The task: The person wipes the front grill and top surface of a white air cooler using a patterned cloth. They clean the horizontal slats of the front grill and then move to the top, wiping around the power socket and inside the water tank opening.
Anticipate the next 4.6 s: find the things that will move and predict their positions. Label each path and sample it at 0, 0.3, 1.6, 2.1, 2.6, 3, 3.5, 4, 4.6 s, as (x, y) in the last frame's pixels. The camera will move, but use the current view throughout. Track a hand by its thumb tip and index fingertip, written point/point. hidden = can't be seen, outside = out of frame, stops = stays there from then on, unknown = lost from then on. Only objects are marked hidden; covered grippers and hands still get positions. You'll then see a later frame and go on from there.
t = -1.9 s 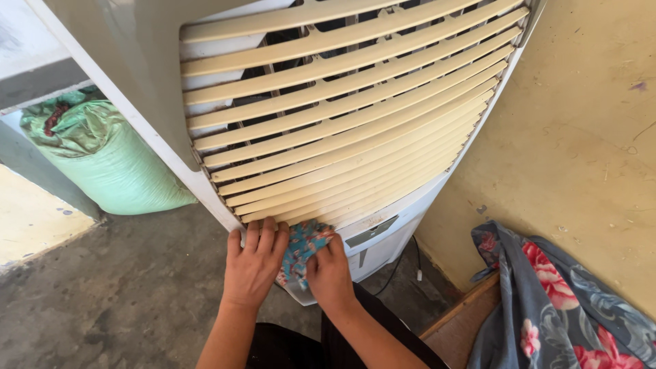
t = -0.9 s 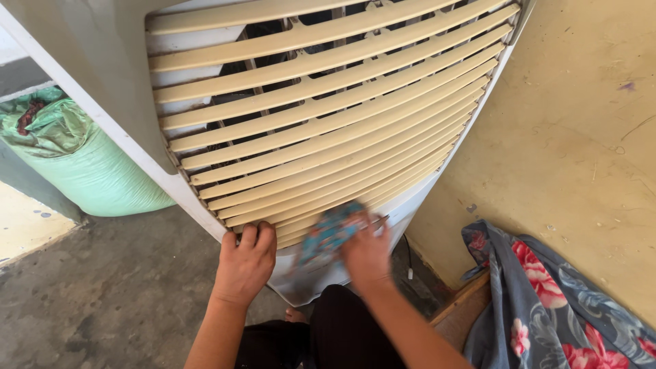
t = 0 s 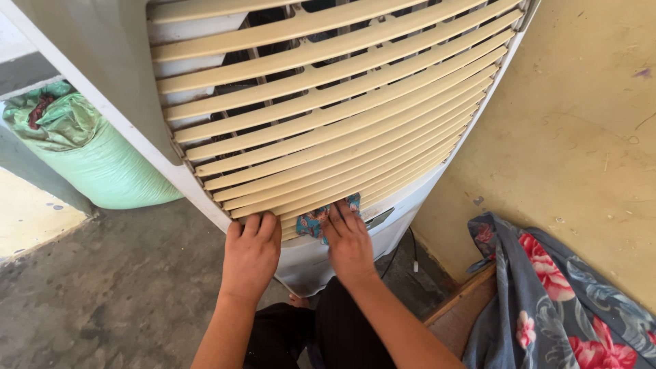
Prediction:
blue floral patterned cloth: (322, 220) (296, 227) (376, 183) (417, 157) (424, 148) (422, 164) (352, 194) (419, 178) (301, 244)
left hand: (273, 238)/(272, 218) (277, 240)/(275, 220) (277, 229)/(276, 210) (277, 236)/(271, 208) (280, 236)/(273, 211) (283, 236)/(273, 208) (283, 244)/(276, 212) (282, 241)/(273, 212) (281, 263)/(276, 239)
right hand: (328, 236)/(321, 217) (278, 265)/(271, 248) (369, 212)/(376, 178) (427, 169)/(424, 151) (426, 176)/(420, 151) (426, 193)/(430, 161) (360, 215)/(344, 199) (407, 189)/(418, 180) (312, 269)/(311, 258)

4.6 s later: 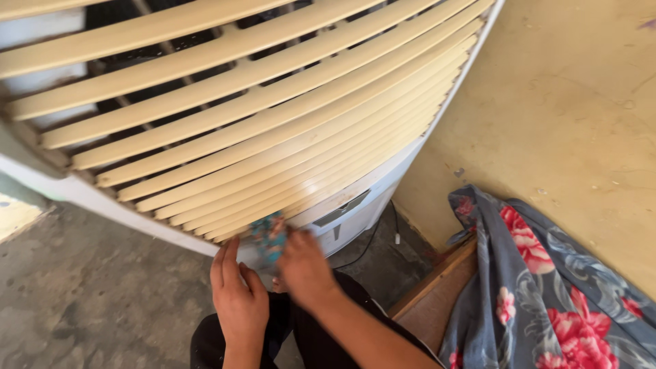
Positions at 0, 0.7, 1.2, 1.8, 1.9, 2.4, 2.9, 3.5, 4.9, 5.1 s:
blue floral patterned cloth: (270, 238) (281, 223) (266, 236) (267, 231) (264, 231) (261, 236) (289, 228) (267, 239) (295, 230) (281, 224)
left hand: (243, 265)/(235, 238) (253, 268)/(244, 241) (254, 270)/(244, 245) (254, 252)/(246, 230) (251, 252)/(245, 228) (242, 251)/(241, 226) (243, 256)/(246, 225) (253, 266)/(248, 242) (266, 267)/(266, 236) (257, 267)/(236, 241)
right hand: (283, 265)/(282, 252) (285, 255)/(277, 227) (272, 264)/(261, 243) (271, 249)/(262, 228) (271, 248)/(261, 226) (269, 260)/(257, 237) (293, 250)/(292, 234) (272, 254)/(271, 241) (296, 239)/(291, 223) (267, 258)/(255, 241)

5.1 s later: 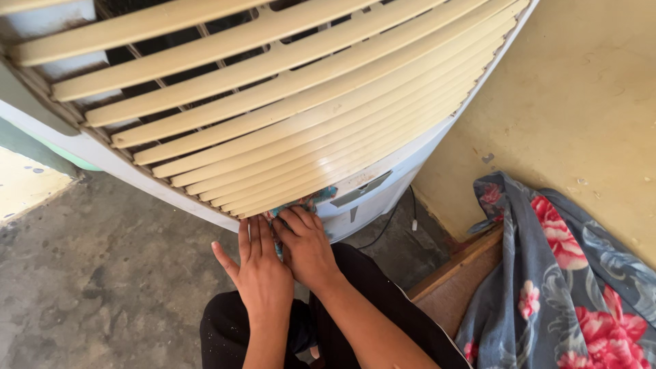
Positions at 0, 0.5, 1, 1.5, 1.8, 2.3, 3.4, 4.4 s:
blue floral patterned cloth: (302, 207) (284, 222) (307, 213) (381, 194) (374, 202) (452, 146) (437, 158) (374, 201)
left hand: (277, 247)/(258, 219) (269, 259)/(265, 227) (296, 254)/(297, 224) (309, 243)/(303, 214) (329, 240)/(331, 211) (331, 235)/(334, 205) (331, 234)/(343, 214) (336, 234)/(347, 224)
right hand: (286, 239)/(277, 221) (297, 234)/(291, 224) (304, 235)/(302, 229) (365, 218)/(367, 204) (385, 208)/(385, 200) (427, 166)/(417, 152) (433, 167)/(435, 162) (385, 212)/(384, 206)

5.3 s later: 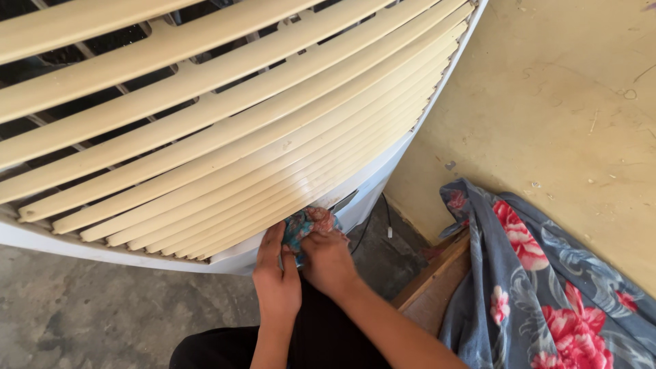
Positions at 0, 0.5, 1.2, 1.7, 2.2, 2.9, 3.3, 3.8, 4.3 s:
blue floral patterned cloth: (310, 225) (299, 229) (329, 224) (307, 233) (286, 234) hidden outside outside outside
left hand: (283, 248)/(279, 222) (281, 254)/(273, 221) (278, 259)/(280, 229) (272, 264)/(272, 235) (268, 260)/(261, 221) unknown
right hand: (308, 255)/(307, 252) (294, 263)/(294, 257) (330, 234)/(327, 229) (306, 259)/(299, 252) (282, 259)/(270, 251) outside unknown

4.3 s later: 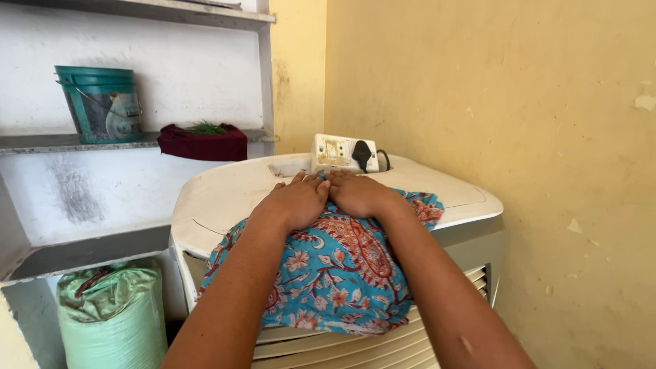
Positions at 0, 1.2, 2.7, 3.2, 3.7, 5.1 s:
blue floral patterned cloth: (328, 258) (331, 261) (337, 245) (331, 252) (332, 251) (323, 225)
left hand: (324, 184)/(320, 177) (338, 206)/(346, 179) (332, 198)/(324, 178) (323, 196)/(315, 180) (323, 210)/(309, 191) (314, 196)/(300, 181)
right hand: (327, 193)/(323, 181) (347, 197)/(349, 189) (343, 185)/(344, 176) (340, 204)/(345, 185) (334, 197)/(332, 186) (323, 191)/(326, 181)

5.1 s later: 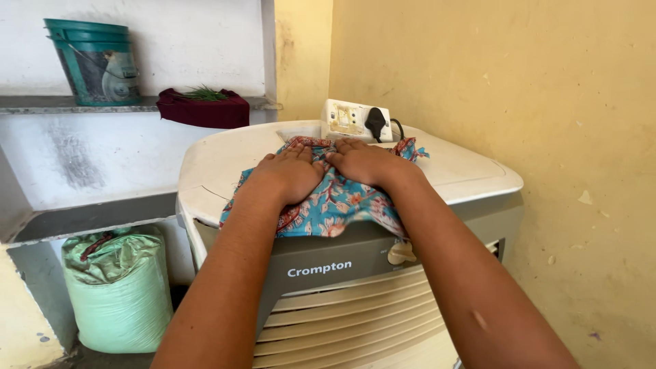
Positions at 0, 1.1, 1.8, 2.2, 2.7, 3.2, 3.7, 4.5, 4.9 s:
blue floral patterned cloth: (330, 193) (342, 200) (323, 203) (330, 203) (325, 196) (309, 192) (279, 189) (271, 198) (289, 202)
left hand: (321, 162)/(307, 146) (324, 178)/(324, 154) (316, 168)/(322, 144) (316, 170)/(319, 142) (313, 161)/(323, 136) (307, 159)/(331, 142) (283, 175)/(320, 153) (270, 179)/(308, 158) (291, 172)/(326, 152)
right hand: (330, 157)/(335, 147) (339, 167)/(345, 143) (330, 170)/(347, 142) (327, 167)/(354, 143) (329, 159)/(363, 138) (320, 167)/(358, 142) (291, 168)/(336, 152) (283, 178)/(332, 171) (305, 171)/(353, 162)

